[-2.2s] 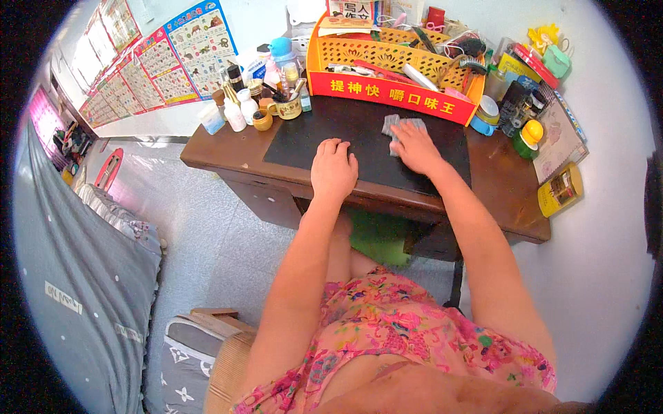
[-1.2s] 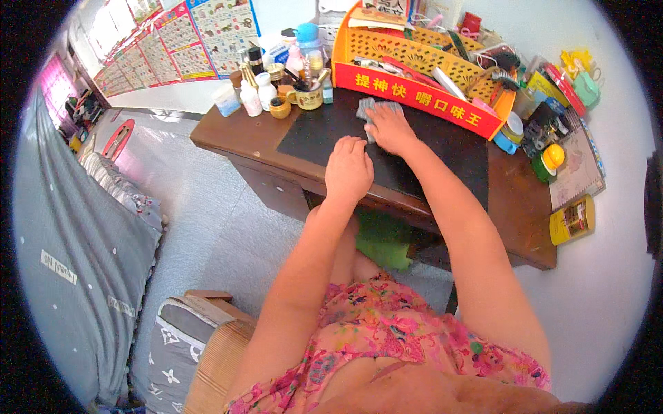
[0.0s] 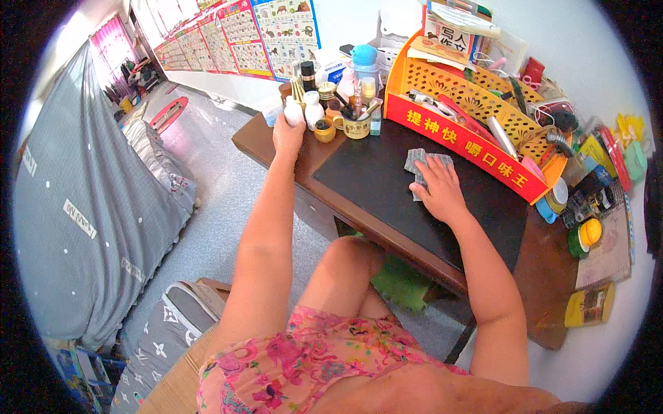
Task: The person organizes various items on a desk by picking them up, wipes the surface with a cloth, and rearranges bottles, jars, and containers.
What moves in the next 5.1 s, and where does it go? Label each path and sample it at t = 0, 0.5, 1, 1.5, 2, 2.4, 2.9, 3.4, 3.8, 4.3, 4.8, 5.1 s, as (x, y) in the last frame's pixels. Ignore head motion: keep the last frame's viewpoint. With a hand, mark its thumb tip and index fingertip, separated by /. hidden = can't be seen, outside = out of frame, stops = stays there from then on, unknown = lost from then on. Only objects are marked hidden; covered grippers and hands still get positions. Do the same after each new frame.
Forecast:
small white dropper bottle: (293, 113) (408, 168) (557, 216) (567, 218) (563, 213) (570, 220) stops
white pill bottle: (314, 111) (314, 111) (314, 111) (314, 111) (314, 111) (314, 111) (314, 111) (316, 104) (274, 104) (465, 202) (577, 233) (574, 229)
left hand: (302, 121)/(286, 113) (406, 180)/(392, 153) (432, 213)/(436, 194) (433, 218)/(436, 208) (432, 220)/(435, 212) (405, 195)/(413, 190) (300, 137)/(286, 127) (325, 102)/(306, 92) (287, 102)/(273, 97) (461, 211)/(460, 185) (423, 201)/(427, 185) (423, 204)/(427, 188)
right hand: (410, 185)/(418, 161) (406, 187)/(416, 161) (542, 211)/(551, 212) (558, 212)/(564, 224) (553, 215)/(561, 217) (528, 216)/(528, 217) (418, 210)/(426, 212) (422, 211)/(429, 213) (419, 211)/(425, 211) (444, 221)/(461, 197) (565, 231)/(575, 236) (563, 228)/(576, 234)

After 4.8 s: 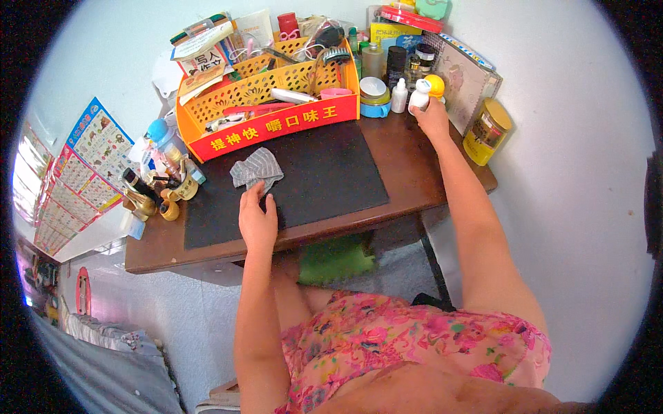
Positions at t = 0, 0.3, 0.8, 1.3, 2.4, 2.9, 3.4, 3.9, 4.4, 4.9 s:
blue water bottle with strap: (164, 138) (164, 138) (164, 138) (164, 138) (158, 87) (118, 34) (181, 19) (438, 109) (450, 112) (451, 111)
left hand: (266, 195)/(260, 182) (268, 197)/(262, 184) (279, 198)/(272, 186) (254, 196)/(254, 187) (230, 207)/(223, 201) (227, 206)/(220, 201) (259, 194)/(216, 153) (429, 228)/(429, 220) (438, 214)/(442, 210) (438, 216)/(440, 215)
right hand: (409, 106)/(424, 101) (407, 106)/(424, 98) (409, 108)/(417, 109) (288, 160)/(295, 152) (142, 76)/(149, 51) unknown

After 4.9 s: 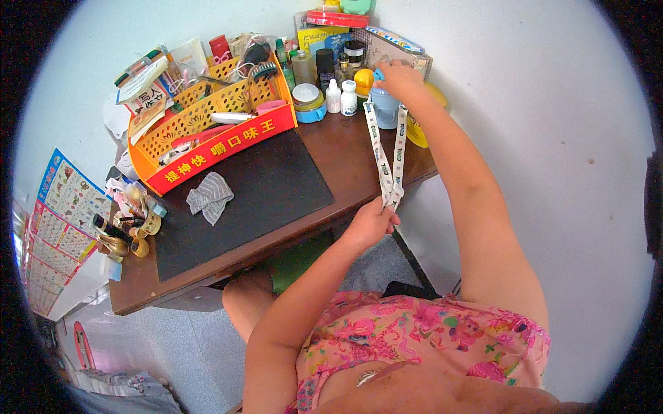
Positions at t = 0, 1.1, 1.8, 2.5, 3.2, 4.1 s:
left hand: (390, 206)/(394, 204) (253, 193)/(254, 185) (194, 231)/(196, 223) (187, 239)/(186, 236) stops
right hand: (375, 84)/(377, 63) (430, 84)/(427, 68) (252, 178)/(239, 163) (391, 83)/(389, 67) (365, 83)/(367, 62) (213, 220)/(200, 205)

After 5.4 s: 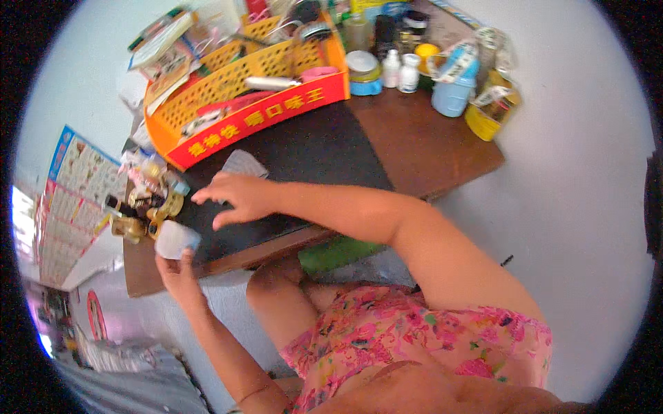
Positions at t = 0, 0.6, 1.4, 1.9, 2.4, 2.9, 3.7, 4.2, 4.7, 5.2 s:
gray striped cloth: (243, 167) (243, 167) (243, 167) (243, 167) (243, 167) (234, 172) stops
small translucent plastic box: (177, 241) (455, 128) (471, 121) (475, 108) (475, 121) stops
gold teardrop bottle: (126, 225) (126, 225) (126, 225) (126, 225) (126, 225) (126, 225) (130, 239) (187, 213) (341, 103) (365, 88)
left hand: (184, 248)/(166, 238) (251, 207)/(241, 188) (261, 211)/(258, 200) (273, 205)/(268, 198) (233, 219)/(228, 209) (146, 242)/(138, 245) (144, 233)/(133, 245) (207, 217)/(182, 214) (264, 194)/(251, 181) (261, 201)/(255, 193)
right hand: (215, 228)/(194, 198) (448, 133)/(466, 116) (462, 129)/(478, 125) (469, 120)/(474, 121) (262, 192)/(246, 171) (234, 207)/(221, 184) (231, 215)/(218, 191) (206, 230)/(190, 196) (327, 125)/(337, 108) (350, 102)/(371, 94)

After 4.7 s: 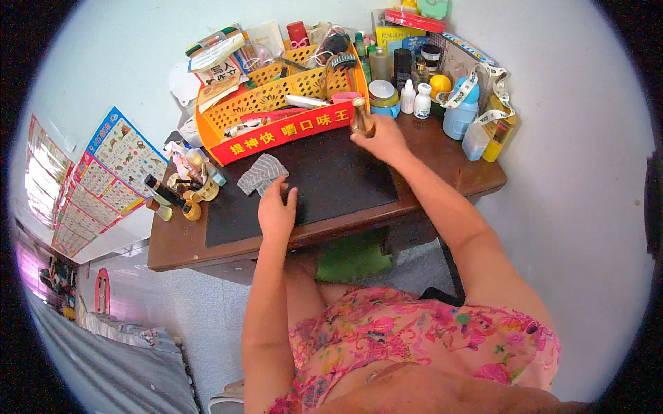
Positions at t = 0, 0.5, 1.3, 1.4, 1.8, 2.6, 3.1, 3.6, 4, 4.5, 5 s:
gold teardrop bottle: (364, 120) (386, 110) (375, 116) (378, 109) stops
glass bottle with brown cap: (160, 209) (160, 209) (160, 209) (160, 209) (160, 209) (163, 206) (177, 207) (315, 165) (422, 109) (414, 107) (409, 105)
left hand: (292, 189)/(282, 178) (288, 195)/(284, 188) (285, 202)/(284, 193) (281, 204)/(283, 194) (236, 221)/(235, 213) (168, 203)/(158, 208) (175, 207)/(179, 193) (307, 184)/(293, 160) (292, 192)/(285, 180) (295, 195)/(292, 187) (294, 195)/(291, 187)
right hand: (351, 138)/(361, 125) (374, 122)/(392, 117) (366, 121)/(377, 110) (337, 145)/(337, 135) (264, 192)/(257, 172) (270, 197)/(259, 179) (259, 183)/(252, 170) (310, 186)/(318, 166) (408, 120)/(422, 113) (403, 119)/(418, 112) (409, 115)/(411, 116)

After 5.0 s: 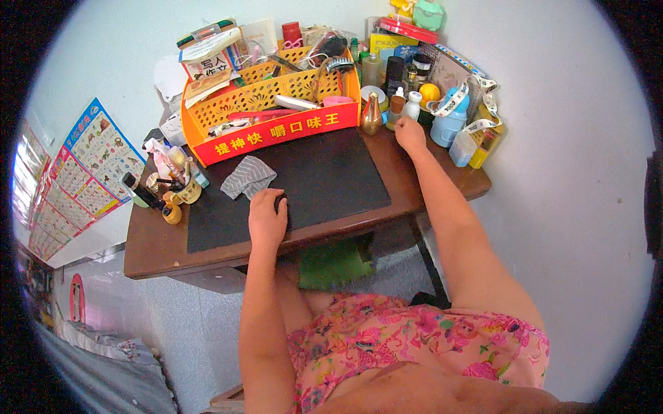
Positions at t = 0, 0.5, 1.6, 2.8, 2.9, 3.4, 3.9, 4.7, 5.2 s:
green bottle with silver top: (136, 197) (136, 197) (137, 191) (207, 213) (230, 199) (353, 156) (403, 117) (402, 113) (390, 113)
left hand: (280, 199)/(278, 191) (283, 195)/(280, 186) (148, 201)/(136, 183) (236, 220)/(203, 205) (253, 216)/(221, 196) (285, 203)/(271, 180) (285, 205)/(280, 191) (256, 202)/(251, 192) (152, 203)/(137, 204)
right hand: (394, 122)/(397, 123) (362, 119)/(360, 117) (254, 212)/(244, 187) (242, 207)/(230, 188) (250, 214)/(240, 188) (340, 174)/(352, 149) (389, 128)/(403, 119) (399, 127)/(404, 112) (315, 198)/(302, 188)

